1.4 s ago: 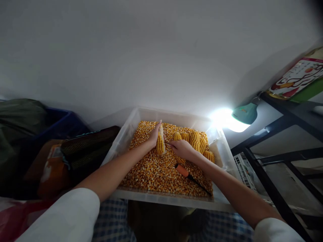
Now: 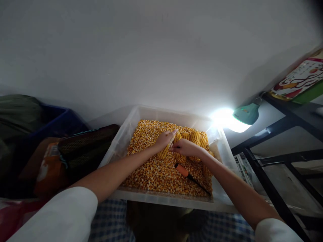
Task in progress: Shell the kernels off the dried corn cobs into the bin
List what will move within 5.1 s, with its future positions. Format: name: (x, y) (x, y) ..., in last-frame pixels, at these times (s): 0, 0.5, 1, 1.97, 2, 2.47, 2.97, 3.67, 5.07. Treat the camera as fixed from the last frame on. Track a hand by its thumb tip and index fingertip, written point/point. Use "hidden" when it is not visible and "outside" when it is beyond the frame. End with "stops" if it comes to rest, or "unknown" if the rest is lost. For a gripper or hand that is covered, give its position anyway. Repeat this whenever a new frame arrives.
left hand: (175, 133)/(172, 140) (165, 125)/(166, 133) (164, 126)/(166, 134) (170, 130)/(168, 138) (170, 130)/(168, 138) (177, 136)/(173, 142) (165, 125)/(166, 133) (163, 125)/(164, 134) (167, 128)/(166, 137)

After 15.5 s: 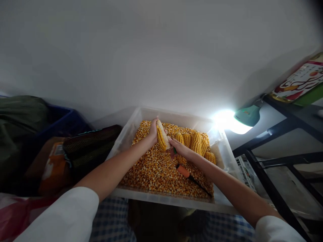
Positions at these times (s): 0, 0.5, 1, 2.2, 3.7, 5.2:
partly shelled corn cob: (163, 136) (160, 138) hidden (166, 145) (165, 145) (163, 142)
thin metal pick tool: (174, 149) (168, 143) (169, 140) (172, 143) (171, 144) (169, 147)
right hand: (170, 139)/(168, 146) (170, 145)/(172, 148) (170, 143)/(172, 147) (172, 146)/(173, 151) (171, 147)/(172, 153) (170, 148)/(170, 154)

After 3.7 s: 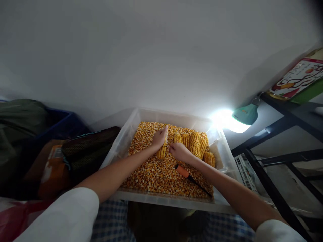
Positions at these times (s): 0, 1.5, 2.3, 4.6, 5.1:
thin metal pick tool: (169, 145) (167, 148) (170, 150) (170, 151) (172, 149)
left hand: (166, 128)/(166, 137) (161, 125)/(163, 134) (171, 132)/(169, 140) (162, 125)/(166, 133) (161, 124)/(165, 132)
right hand: (169, 147)/(170, 153) (168, 148)/(168, 154) (169, 152)/(170, 157) (164, 143)/(166, 145) (168, 139)/(165, 142)

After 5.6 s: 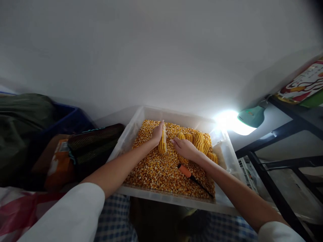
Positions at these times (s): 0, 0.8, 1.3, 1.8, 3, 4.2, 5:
partly shelled corn cob: (163, 139) (162, 140) (165, 142) (172, 144) (163, 140) stops
thin metal pick tool: (171, 141) (170, 146) (171, 149) hidden (171, 150) stops
left hand: (163, 121)/(164, 128) (163, 121)/(164, 130) (167, 124)/(166, 133) (175, 131)/(172, 139) (162, 123)/(163, 131) stops
right hand: (173, 142)/(174, 145) (171, 148)/(173, 154) (170, 150)/(171, 157) (172, 154)/(172, 158) (171, 151)/(173, 157) (170, 154)/(171, 158) (170, 154)/(170, 159)

